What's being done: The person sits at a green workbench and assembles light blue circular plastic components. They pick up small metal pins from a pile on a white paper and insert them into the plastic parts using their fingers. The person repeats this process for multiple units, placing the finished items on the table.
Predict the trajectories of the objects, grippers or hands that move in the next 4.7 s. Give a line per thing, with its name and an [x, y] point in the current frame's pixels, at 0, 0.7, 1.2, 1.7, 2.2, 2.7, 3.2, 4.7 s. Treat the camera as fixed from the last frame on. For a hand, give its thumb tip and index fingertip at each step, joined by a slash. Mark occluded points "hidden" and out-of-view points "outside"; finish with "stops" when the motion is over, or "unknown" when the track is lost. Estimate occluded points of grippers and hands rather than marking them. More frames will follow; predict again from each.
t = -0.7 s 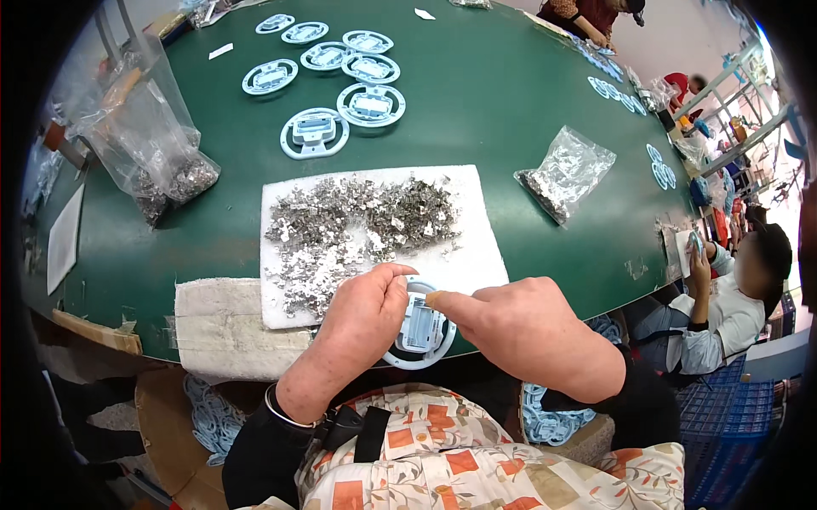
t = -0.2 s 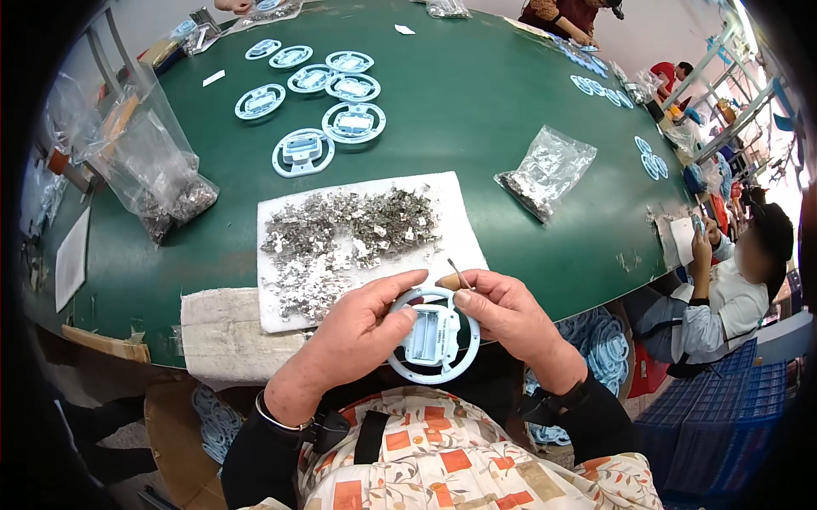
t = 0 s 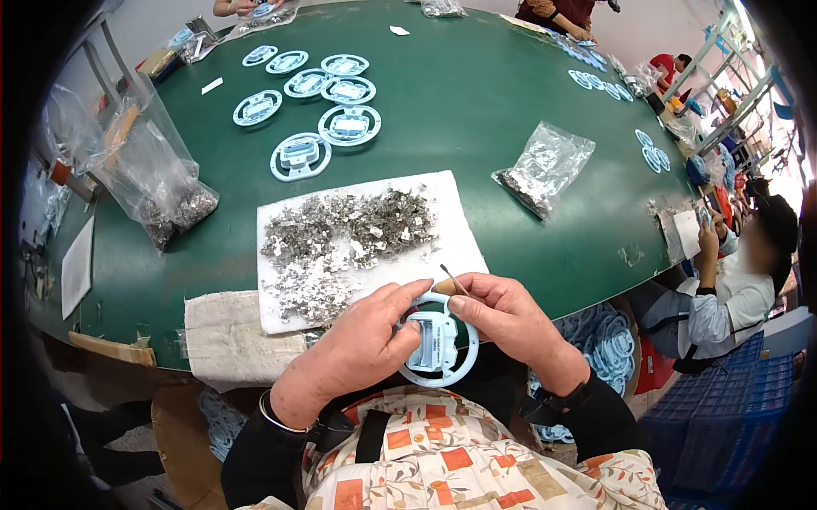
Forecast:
light blue plastic wheel: [434, 339] [391, 322] [370, 313] [420, 323] [413, 320] [289, 336] [206, 448] hidden
light blue plastic wheel: [300, 157] [300, 157] [300, 157] [300, 157] [300, 157] [300, 157] [300, 157] [362, 213]
thin metal pick tool: [456, 282] [450, 273] [465, 275] [474, 272] [465, 274] [482, 251] hidden hidden
left hand: [407, 324]/[424, 282] [387, 306]/[423, 293] [373, 293]/[420, 290] [377, 303]/[396, 272] [387, 308]/[400, 277] [249, 324]/[261, 294] [180, 455]/[178, 447] [369, 233]/[368, 148]
right hand: [452, 294]/[432, 287] [421, 309]/[437, 303] [438, 294]/[438, 298] [451, 292]/[437, 293] [446, 294]/[430, 287] [464, 264]/[449, 265] [499, 239]/[487, 244] [497, 238]/[475, 231]

